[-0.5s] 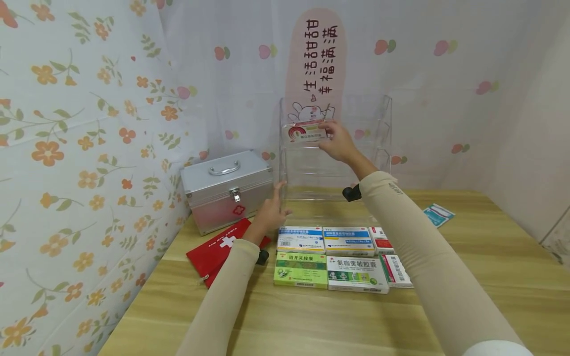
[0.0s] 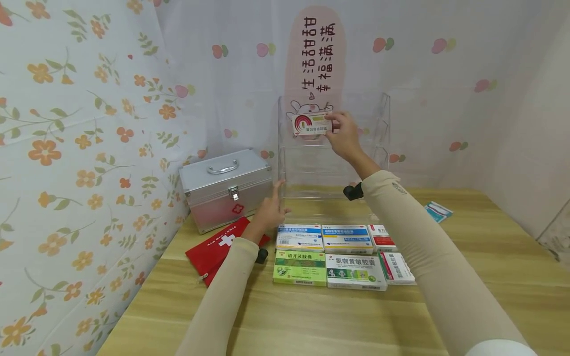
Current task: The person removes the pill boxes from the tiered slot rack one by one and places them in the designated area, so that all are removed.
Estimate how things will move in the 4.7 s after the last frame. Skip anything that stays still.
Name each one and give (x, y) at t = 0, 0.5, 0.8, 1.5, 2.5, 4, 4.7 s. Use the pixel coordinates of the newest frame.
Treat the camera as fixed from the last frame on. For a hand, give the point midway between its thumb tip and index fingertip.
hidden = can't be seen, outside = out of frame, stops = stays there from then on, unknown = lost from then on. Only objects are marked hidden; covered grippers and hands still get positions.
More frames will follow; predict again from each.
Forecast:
white pill box with red arc logo: (312, 125) (320, 128) (328, 133) (350, 154) (381, 193) (454, 234) (448, 239)
right hand: (330, 124) (341, 127) (350, 133) (374, 155) (408, 194) (482, 234) (476, 236)

